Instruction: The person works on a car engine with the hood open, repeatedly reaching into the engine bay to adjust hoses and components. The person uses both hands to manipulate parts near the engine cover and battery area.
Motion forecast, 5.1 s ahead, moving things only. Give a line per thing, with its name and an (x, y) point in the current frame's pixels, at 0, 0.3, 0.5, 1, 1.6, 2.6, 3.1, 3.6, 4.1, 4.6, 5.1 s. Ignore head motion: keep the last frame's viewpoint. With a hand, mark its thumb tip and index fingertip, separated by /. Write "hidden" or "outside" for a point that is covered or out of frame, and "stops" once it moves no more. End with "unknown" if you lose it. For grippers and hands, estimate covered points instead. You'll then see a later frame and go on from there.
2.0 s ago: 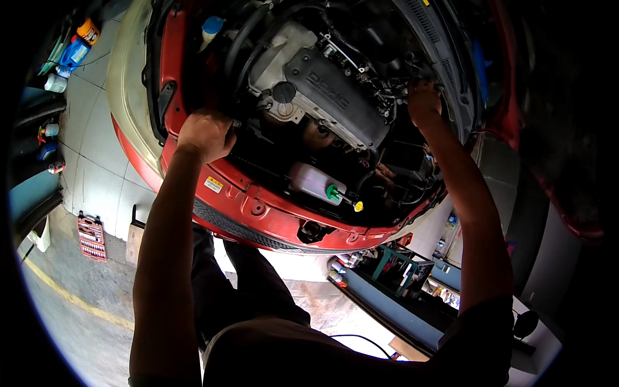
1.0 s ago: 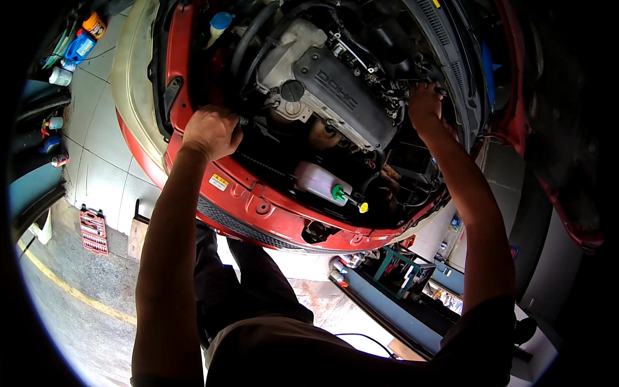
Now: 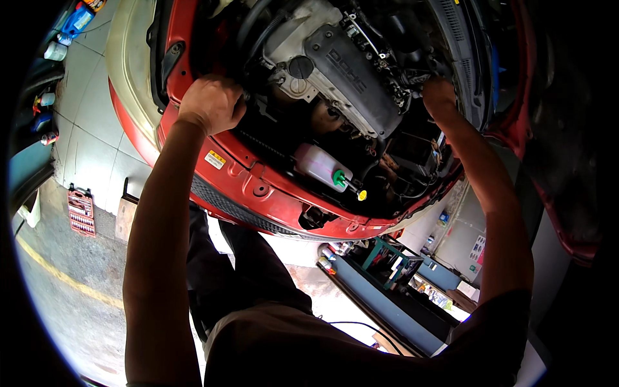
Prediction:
metal pliers with dark handles: hidden hidden hidden hidden hidden hidden (437, 109) (370, 180) (357, 154) (347, 145) (293, 142)
right hand: (428, 90)/(429, 91) (429, 95)/(431, 92) (430, 95)/(432, 92) (429, 97)/(431, 95) (428, 104)/(430, 93) (428, 98)/(431, 94) (434, 119)/(441, 107) (354, 194)/(355, 192) (346, 161)/(360, 168) (337, 151)/(352, 158) (286, 158)/(308, 155)

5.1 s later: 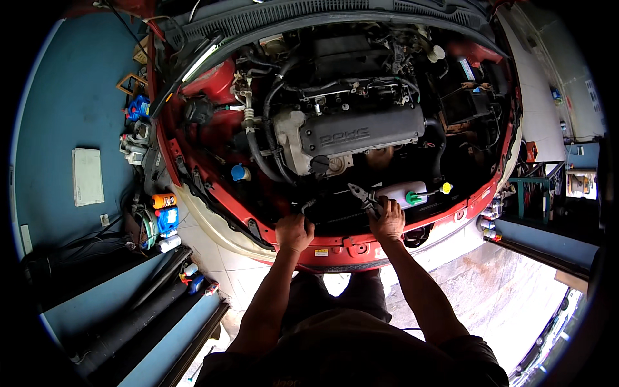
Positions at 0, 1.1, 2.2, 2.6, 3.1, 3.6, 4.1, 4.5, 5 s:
metal pliers with dark handles: (366, 198) (355, 198) (353, 198) stops
left hand: (308, 221)/(302, 224) (298, 95)/(292, 85) (341, 99)/(340, 92) (349, 96)/(349, 94) (390, 92)/(388, 92) (388, 85)/(385, 80) (384, 88)/(383, 84) (387, 85)/(382, 79) (381, 87)/(378, 77)
right hand: (369, 212)/(382, 197) (364, 213)/(377, 201) (363, 215)/(376, 200) (363, 215)/(374, 201) (361, 215)/(374, 200) (360, 216)/(373, 201) (358, 217)/(370, 202) (364, 213)/(369, 200) unknown

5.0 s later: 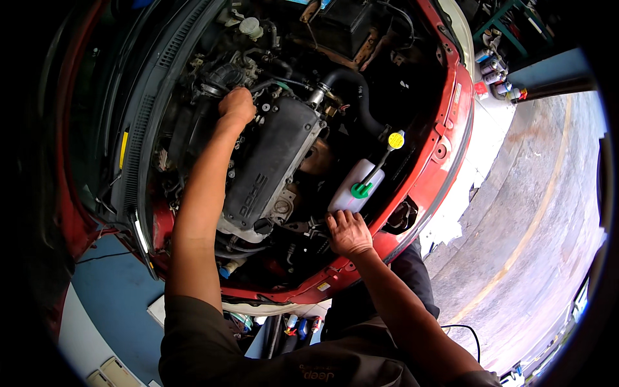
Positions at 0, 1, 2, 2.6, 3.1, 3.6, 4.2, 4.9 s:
left hand: (253, 107)/(245, 101) (248, 109)/(245, 103) (234, 141)/(235, 131) (232, 141)/(228, 139) (238, 137)/(233, 137) (237, 140)/(231, 141) (238, 139)/(231, 139) (242, 138)/(235, 134)

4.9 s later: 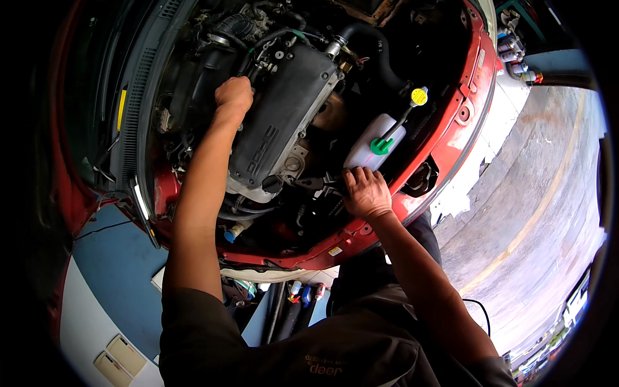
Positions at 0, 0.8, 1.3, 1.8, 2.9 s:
left hand: (250, 92)/(242, 89) (236, 119)/(232, 113) (235, 123)/(230, 121) (236, 123)/(231, 122) (219, 158)/(217, 151)

